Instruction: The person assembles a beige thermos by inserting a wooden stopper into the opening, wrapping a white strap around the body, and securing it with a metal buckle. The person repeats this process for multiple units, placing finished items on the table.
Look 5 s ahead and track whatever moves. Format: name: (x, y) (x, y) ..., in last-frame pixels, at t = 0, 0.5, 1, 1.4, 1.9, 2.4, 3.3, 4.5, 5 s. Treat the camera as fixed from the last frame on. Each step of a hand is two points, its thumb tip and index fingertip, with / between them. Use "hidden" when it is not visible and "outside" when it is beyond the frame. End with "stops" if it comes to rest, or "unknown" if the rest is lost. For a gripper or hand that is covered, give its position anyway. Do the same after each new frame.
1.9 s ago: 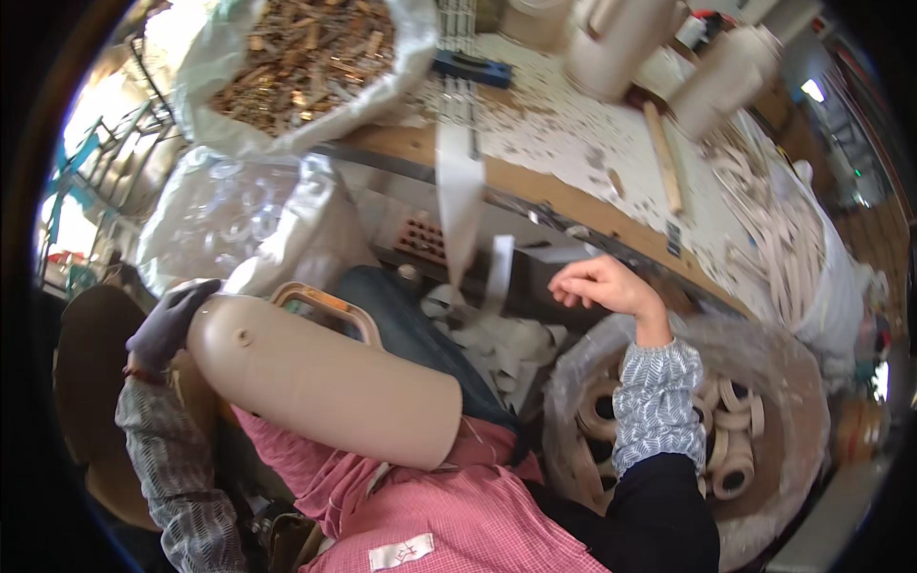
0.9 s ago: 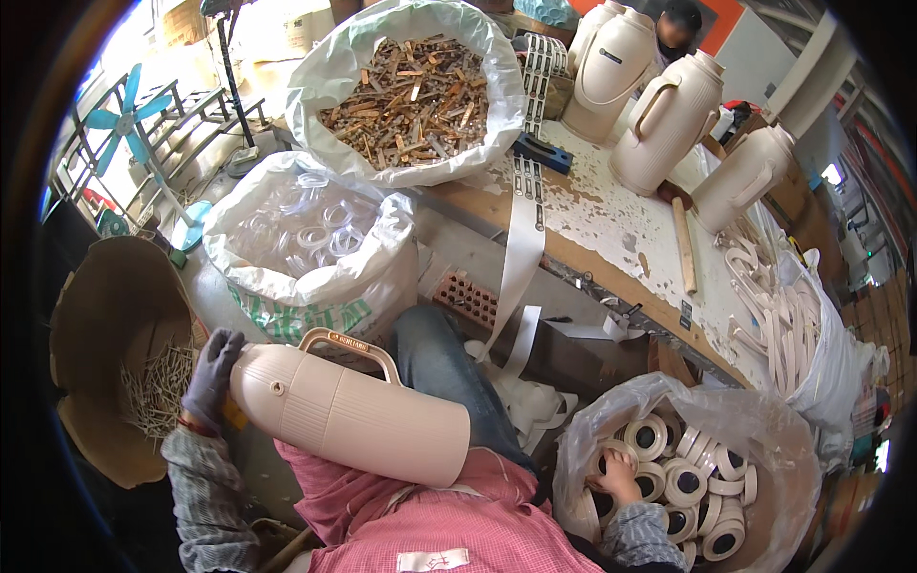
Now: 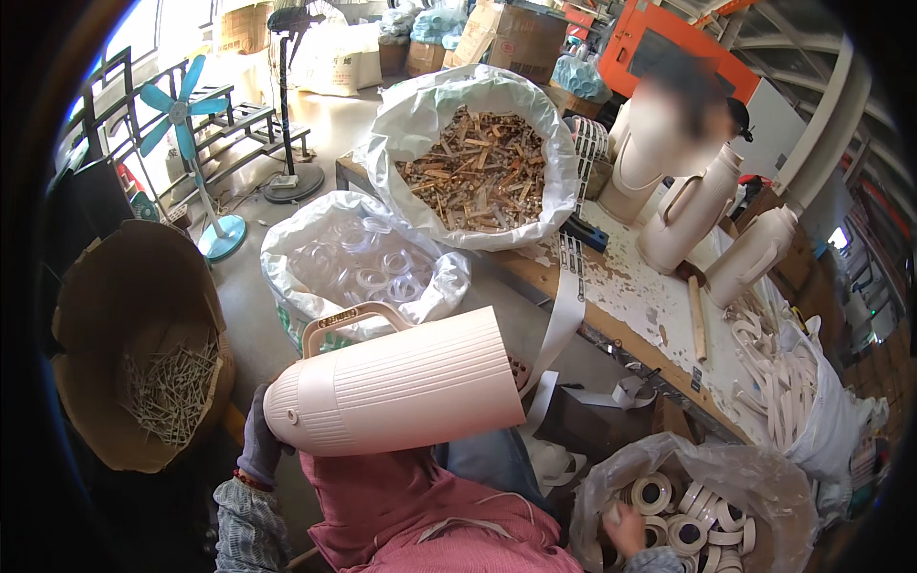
beige thermos shell: (394, 387) (407, 373) (401, 378) (494, 436) (545, 398) (523, 424) (498, 435) (448, 457) (659, 257)
round beige base cap: (615, 511) (532, 322) (511, 351) hidden hidden hidden hidden hidden hidden
curved beige strap handle: hidden hidden hidden hidden (746, 404) (715, 305) (449, 284) (366, 342) (565, 270)
left hand: (261, 389)/(285, 396) (262, 412)/(286, 409) (229, 376)/(249, 356) (381, 438)/(403, 356) (463, 409)/(449, 417) (451, 482)/(453, 487) (467, 512)/(463, 511) (355, 429)/(357, 424) (345, 422)/(355, 396)
right hand: (602, 523)/(617, 506) (527, 368)/(538, 327) (518, 334)/(502, 330) (497, 362)/(486, 360) (749, 408)/(759, 410) (692, 347)/(688, 355) (484, 395)/(472, 385) (502, 410)/(442, 405) (731, 275)/(737, 261)

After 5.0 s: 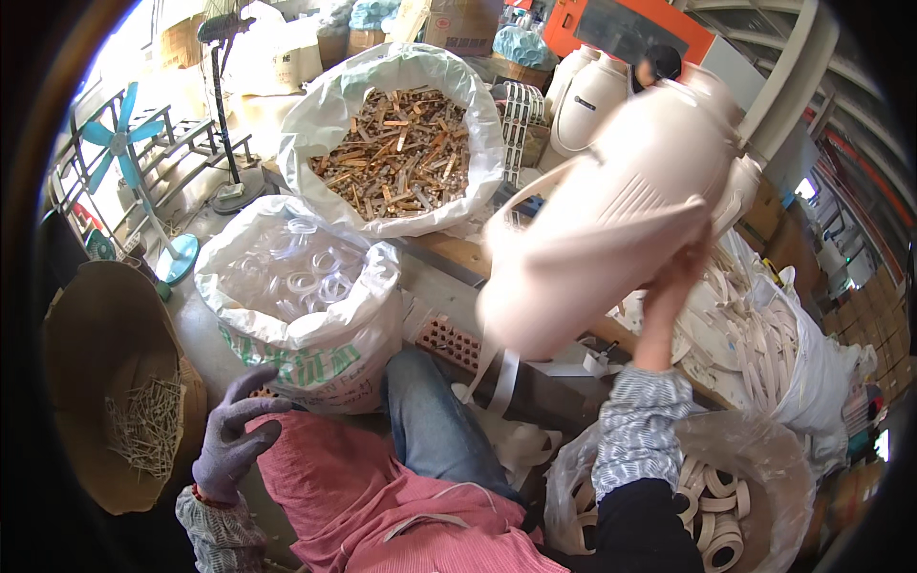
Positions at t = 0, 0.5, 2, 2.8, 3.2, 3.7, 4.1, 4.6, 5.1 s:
beige thermos shell: (609, 222) (638, 152) stops
beige thermos shell: hidden hidden outside (295, 487) (336, 445) (347, 416) (342, 413) (374, 415) (189, 466)
small black label sticker: hidden hidden hidden hidden hidden (331, 391) (331, 390) (351, 418) hidden
left hand: (280, 436)/(285, 409) (322, 430)/(328, 409) outside (386, 552)/(382, 539) (284, 435)/(238, 376) (308, 398)/(293, 361) (316, 393)/(291, 357) (257, 312)/(278, 320) (122, 426)/(83, 373)
right hand: (696, 237)/(702, 221) (578, 231)/(587, 203) (515, 250)/(513, 246) (313, 403)/(294, 319) (385, 439)/(374, 381) (340, 376)/(343, 375) (340, 376)/(343, 375) (384, 353)/(384, 350) (289, 484)/(272, 446)

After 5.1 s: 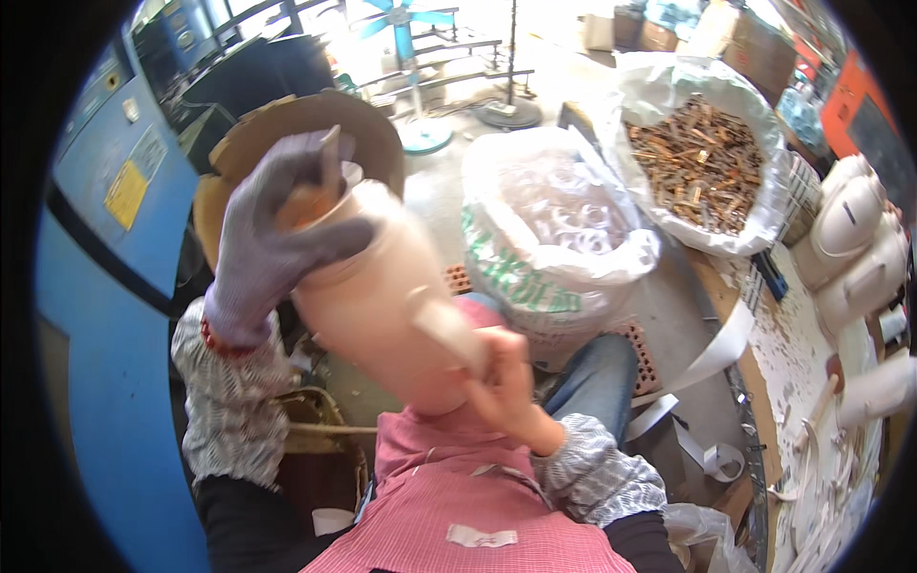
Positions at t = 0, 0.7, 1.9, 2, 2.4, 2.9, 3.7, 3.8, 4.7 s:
beige thermos shell: (384, 298) (297, 259) (553, 367) (556, 365) (546, 353) (521, 292) (572, 283) (579, 292) (554, 319)
clear plastic ring: hidden hidden hidden hidden hidden (563, 187) (646, 223) (649, 256) hidden
left hand: (343, 222)/(327, 152) (237, 196)/(213, 159) (523, 373)/(530, 361) (530, 370)/(538, 358) (547, 389)/(552, 313) (509, 386)/(533, 264) (579, 324)/(618, 228) (582, 329)/(615, 264) (572, 341)/(592, 316)
right hand: (455, 372)/(474, 334) (575, 241)/(578, 235) outside outside (583, 198)/(583, 178) (561, 205)/(566, 197) (656, 267)/(664, 257) (639, 298)/(654, 286) (643, 335)/(636, 327)

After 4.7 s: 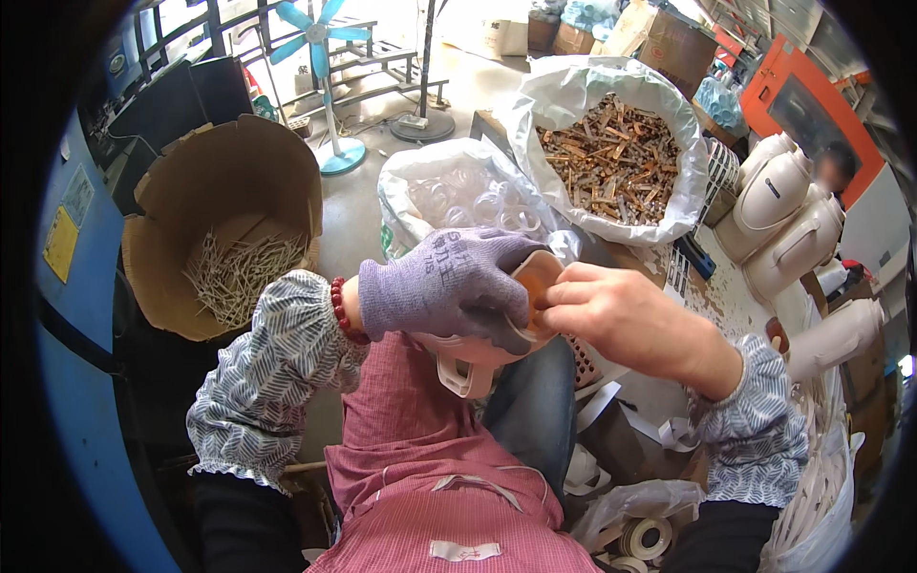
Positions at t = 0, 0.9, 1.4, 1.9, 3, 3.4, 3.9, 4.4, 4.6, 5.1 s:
beige thermos shell: (480, 329) (528, 303) (459, 400) (482, 407) (474, 452) (477, 452) (493, 413) (478, 419) stops
copper-colored trim strip: hidden hidden hidden (637, 185) (459, 382) (465, 381) hidden hidden hidden hidden
copper-colored trim strip: hidden hidden hidden hidden hidden hidden (590, 199) (539, 258) (466, 433) (458, 445)
left hand: (501, 348)/(517, 322) (584, 241)/(535, 235) (331, 378)/(326, 364) (450, 456)/(475, 411) (450, 396)/(457, 385) (455, 386)/(453, 387) (466, 444)/(482, 411) (448, 468)/(462, 410) (443, 469)/(445, 425) (443, 471)/(443, 424)
right hand: (570, 332)/(562, 326) (693, 257)/(685, 250) (651, 224)/(646, 217) (634, 182)/(637, 184) (475, 389)/(472, 377) (474, 392)/(474, 378) (585, 203)/(597, 206) (539, 270)/(535, 269) (483, 440)/(473, 433) (476, 451)/(470, 444)

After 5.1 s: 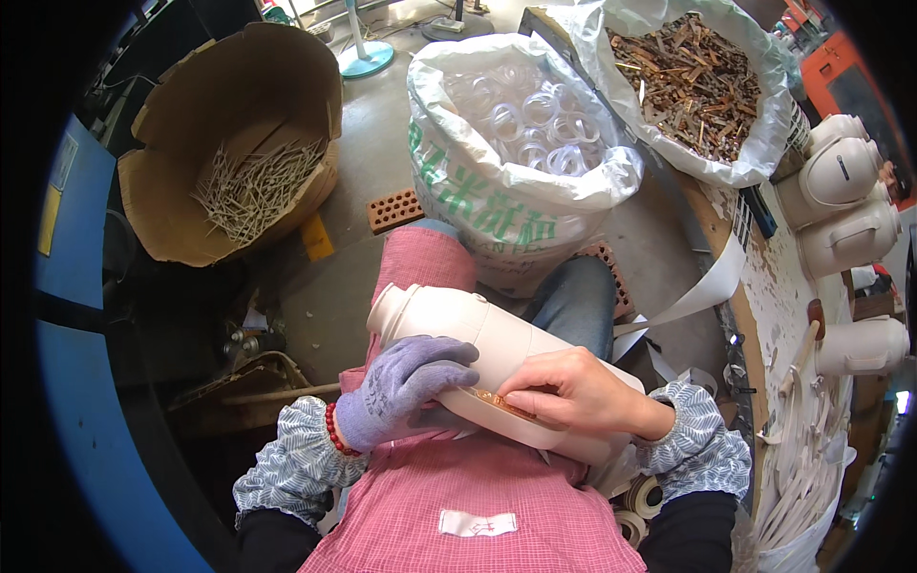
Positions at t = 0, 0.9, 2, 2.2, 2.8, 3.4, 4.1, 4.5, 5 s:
beige thermos shell: (509, 370) (508, 373) (695, 341) (695, 348) (674, 330) (604, 327) (574, 265) (561, 271) (552, 308)
round beige base cap: hidden hidden hidden hidden hidden (652, 498) (734, 303) (720, 331) (722, 351)
copper-colored trim strip: (490, 398) (493, 408) (741, 297) (739, 301) (725, 274) (637, 243) (544, 173) (540, 164) (573, 233)
wooden-handled mallet: (805, 341) (805, 341) (800, 347) (805, 324) (778, 356) (789, 394) stops
left hand: (469, 425)/(475, 375) (468, 432)/(481, 386) (655, 226)/(674, 216) (645, 240)/(670, 218) (634, 207)/(659, 187) (519, 236)/(533, 211) (403, 235)/(417, 219) (383, 212)/(396, 200) (368, 188)/(388, 185)
right hand: (511, 408)/(504, 396) (510, 426)/(504, 408) (799, 350)/(812, 355) (801, 337)/(807, 334) (785, 381)/(792, 382) (632, 504)/(648, 487) (702, 345)/(738, 313) (668, 394)/(706, 353) (645, 458)/(686, 446)

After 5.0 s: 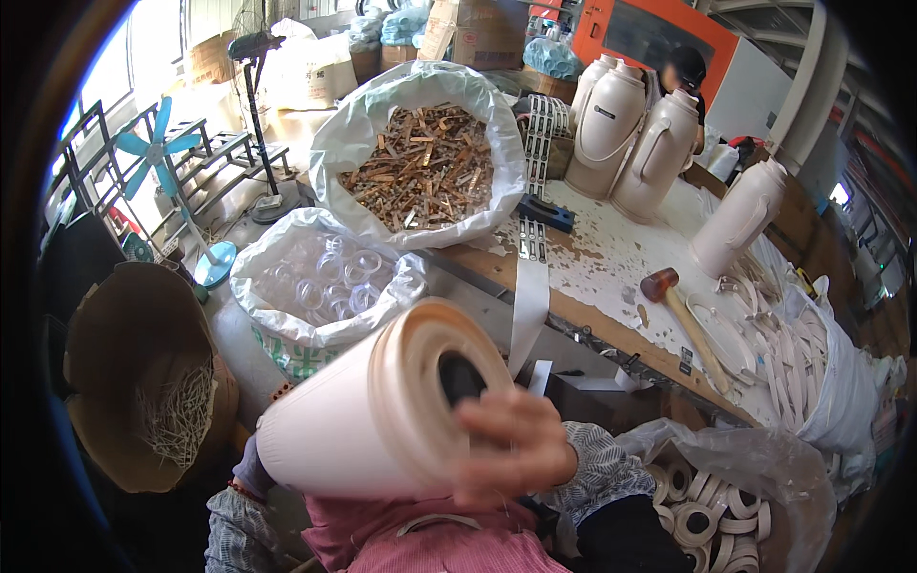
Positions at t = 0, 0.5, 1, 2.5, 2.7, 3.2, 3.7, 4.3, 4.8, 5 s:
beige thermos shell: (365, 418) (364, 445) (400, 405) (392, 499) (394, 493) (336, 440) (675, 188) (673, 173) (673, 173) hidden
curved beige strap handle: (724, 337) (724, 337) (745, 334) (301, 399) (296, 392) (125, 332) hidden hidden hidden hidden
copper-colored trim strip: (354, 360) (401, 399) hidden hidden hidden hidden hidden hidden hidden hidden
left hand: (237, 392)/(249, 384) (232, 370)/(238, 357) (362, 461)/(336, 417) (368, 484)/(361, 472) (357, 469)/(359, 460) (268, 408)/(271, 399) (311, 417)/(317, 400) (274, 470)/(266, 449) outside outside
right hand: (451, 486)/(448, 465) (421, 427)/(421, 436) (729, 340)/(731, 340) (429, 433)/(412, 424) (432, 421)/(413, 416) (356, 348)/(337, 328) (694, 189)/(714, 173) (536, 246)/(532, 233) (549, 245)/(546, 229) (566, 237)/(566, 229)

